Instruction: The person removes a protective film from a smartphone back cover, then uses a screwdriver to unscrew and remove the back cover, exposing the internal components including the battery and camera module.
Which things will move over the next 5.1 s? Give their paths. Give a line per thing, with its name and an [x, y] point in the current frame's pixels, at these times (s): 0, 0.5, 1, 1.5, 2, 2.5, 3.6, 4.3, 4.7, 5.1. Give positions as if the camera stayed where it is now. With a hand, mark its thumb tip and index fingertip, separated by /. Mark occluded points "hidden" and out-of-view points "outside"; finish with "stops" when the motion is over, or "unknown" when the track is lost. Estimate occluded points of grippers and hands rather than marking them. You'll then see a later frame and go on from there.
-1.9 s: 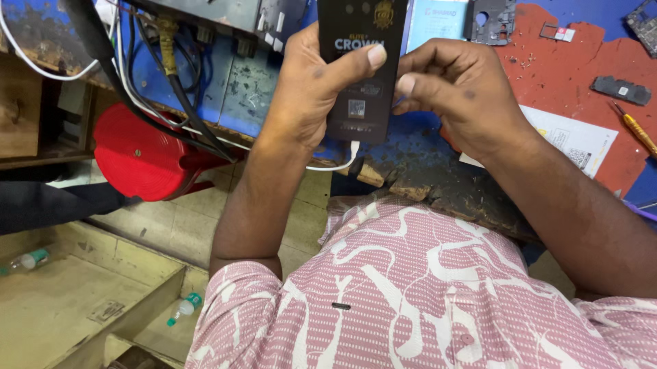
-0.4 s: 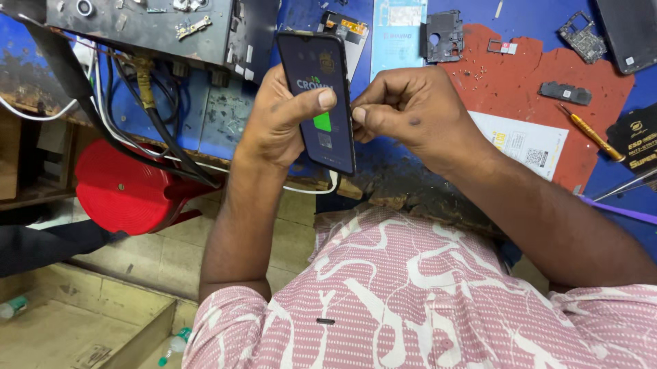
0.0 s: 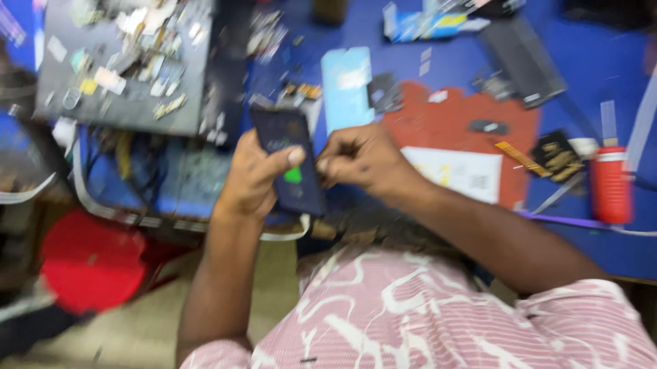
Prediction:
black smartphone: [287, 159] [300, 160] [298, 167] [308, 175] [319, 172] [327, 173] [329, 176] [330, 177] [324, 176] [318, 173]
left hand: [298, 153]/[296, 138] [315, 155]/[316, 141] [313, 158]/[317, 144] [321, 172]/[321, 154] [335, 173]/[336, 157] [341, 175]/[342, 161] [343, 177]/[343, 162] [345, 179]/[343, 167] [322, 149]/[338, 156] [307, 125]/[333, 140]
right hand: [323, 165]/[325, 169] [335, 165]/[337, 169] [334, 168]/[336, 172] [339, 179]/[344, 185] [348, 183]/[352, 184] [355, 185]/[358, 187] [356, 186]/[359, 188] [357, 188]/[359, 191] [407, 159]/[400, 157] [457, 185]/[458, 177]

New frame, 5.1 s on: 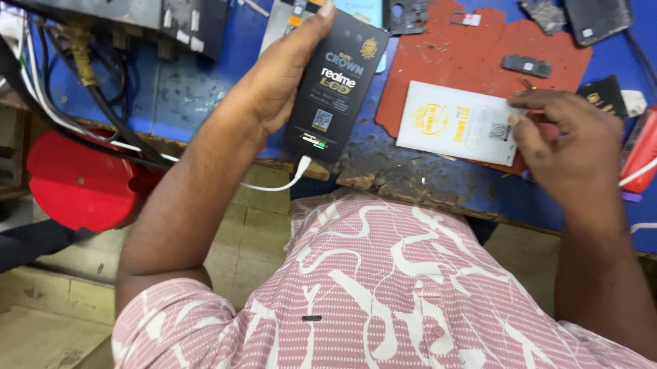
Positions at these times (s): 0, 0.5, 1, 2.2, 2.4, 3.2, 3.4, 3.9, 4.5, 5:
black smartphone: [337, 84] [364, 36] [406, 96] [439, 112] [446, 113] [446, 113] [437, 117] [434, 115] stops
black motherboard cover plate: [407, 14] [407, 14] hidden hidden hidden [478, 119] [478, 119] [489, 117] stops
white warranty card: [459, 123] [441, 119] [428, 139] [402, 118] stops
left hand: [326, 11]/[359, 39] [344, 48]/[341, 25] [411, 113]/[420, 83] [425, 154]/[437, 111] [424, 105]/[423, 68] [426, 106]/[435, 79] [433, 147]/[452, 98] [439, 158]/[470, 103] [440, 156]/[475, 96] [440, 156]/[472, 96]
right hand: [514, 118]/[519, 106] [452, 134]/[455, 102] [429, 159]/[454, 116] unknown

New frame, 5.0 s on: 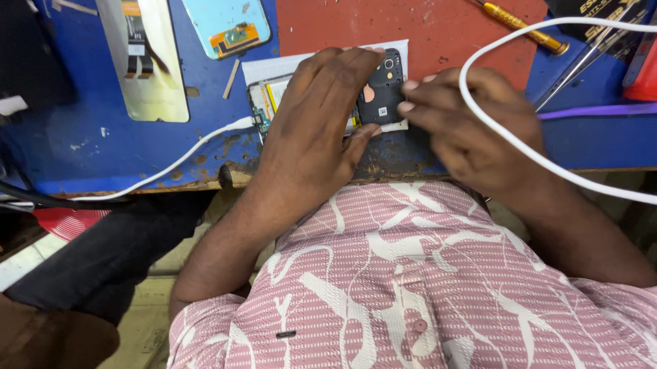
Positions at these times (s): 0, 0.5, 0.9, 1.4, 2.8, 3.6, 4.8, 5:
gold precision screwdriver: [524, 27] [524, 27] [524, 27] [524, 27] [524, 27] [524, 27] [446, 111] [435, 123]
left hand: [374, 132]/[377, 54] [373, 129]/[375, 53] [368, 128]/[371, 53] [365, 130]/[367, 50] [360, 121]/[356, 43] [364, 117]/[346, 33] [389, 122]/[384, 52] [390, 125]/[384, 52]
right hand: [431, 127]/[405, 110] [410, 135]/[395, 116] [411, 134]/[396, 118] [408, 130]/[391, 119] [386, 133]/[379, 53] [494, 65]/outside [512, 16]/[497, 19] [427, 115]/[411, 85]

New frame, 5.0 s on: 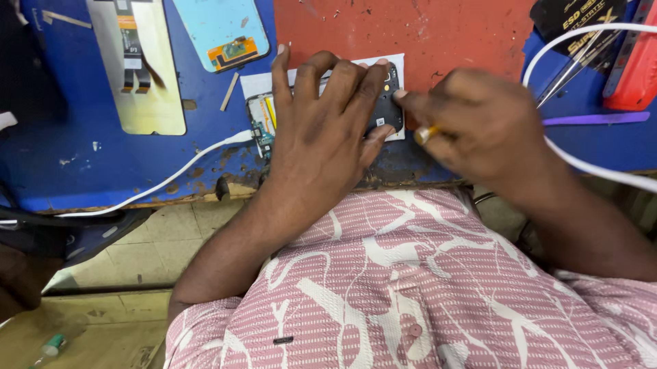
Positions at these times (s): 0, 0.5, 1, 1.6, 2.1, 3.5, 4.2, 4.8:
black motherboard cover plate: [384, 100] [386, 100] [384, 97] [374, 98] [374, 98] [369, 103] [372, 113] [370, 115]
gold precision screwdriver: [431, 131] [428, 131] [432, 155] outside outside [406, 73] hidden hidden
left hand: [388, 133]/[382, 63] [392, 132]/[383, 62] [391, 132]/[383, 64] [349, 97]/[327, 43] [345, 79]/[330, 45] [368, 126]/[343, 81] [372, 143]/[356, 105] [372, 141]/[359, 102]
right hand: [424, 123]/[408, 94] [424, 133]/[402, 92] [430, 144]/[411, 114] outside/[418, 6] [446, 13]/outside [395, 73]/[413, 62] [381, 94]/[388, 81] [353, 86]/[357, 58]

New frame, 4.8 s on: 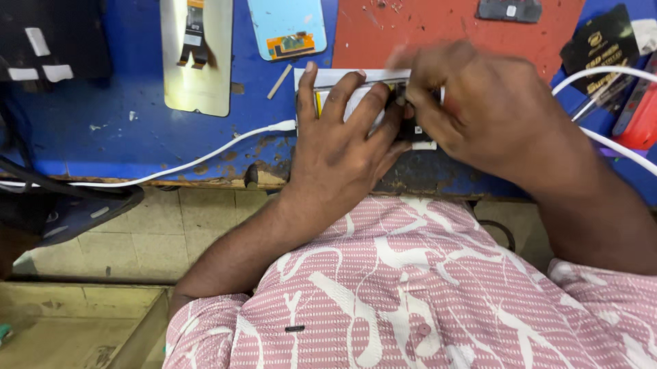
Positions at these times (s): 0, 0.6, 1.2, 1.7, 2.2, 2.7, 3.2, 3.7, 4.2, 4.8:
black smartphone: [365, 111] [372, 106] [352, 109] [352, 109] [352, 109] [352, 109] [352, 109] [352, 109] [355, 107] [357, 106]
black motherboard cover plate: [414, 119] [408, 105] [408, 105] [408, 105] [408, 105] [408, 105] [408, 105] [408, 105] [411, 104] [414, 103]
gold precision screwdriver: hidden [472, 8] [494, 11] [431, 17] [490, 33] [494, 65] [505, 73] [493, 89] [477, 118] [445, 120]
left hand: [404, 145]/[398, 106] [403, 144]/[396, 99] [387, 75]/[383, 37] [337, 54]/[350, 32] [389, 76]/[383, 45] [401, 85]/[389, 73] [407, 91]/[396, 83] [411, 97]/[400, 88] [408, 131]/[407, 74] [412, 132]/[405, 72]
right hand: [403, 89]/[414, 63] [441, 44]/[438, 32] [467, 26]/outside [422, 23]/[448, 3] [464, 44]/[514, 26] [470, 70]/[528, 57] [473, 76]/[536, 64] [465, 90]/[530, 66] [461, 116]/[495, 114] [442, 134]/[473, 122]

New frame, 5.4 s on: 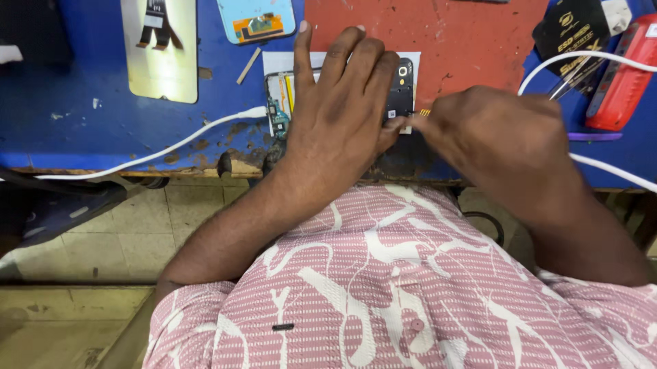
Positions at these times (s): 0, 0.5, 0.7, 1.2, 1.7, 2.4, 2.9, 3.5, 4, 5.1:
black smartphone: [339, 97] [341, 100] [344, 96] [343, 95] [341, 98] [341, 98] [339, 97] [344, 98] [338, 145] [361, 93]
black motherboard cover plate: [399, 92] [400, 94] [402, 89] [397, 90] [391, 95] [391, 95] [392, 92] [393, 96] [381, 145] [412, 89]
gold precision screwdriver: [426, 113] [408, 66] [401, 46] outside outside [464, 67] [469, 61] [468, 52] hidden outside
left hand: [403, 120]/[386, 57] [403, 125]/[386, 60] [401, 126]/[390, 57] [382, 121]/[383, 58] [349, 72]/[340, 41] [377, 84]/[373, 73] [392, 136]/[377, 45] [389, 141]/[378, 64] [374, 177]/[364, 118] [391, 79]/[367, 17]
right hand: [416, 131]/[424, 119] [417, 129]/[438, 113] [412, 127]/[431, 106] outside/[418, 8] [422, 15]/outside [442, 75]/[498, 47] [446, 57]/[486, 37] [430, 65]/[449, 54] [395, 125]/[403, 102] outside

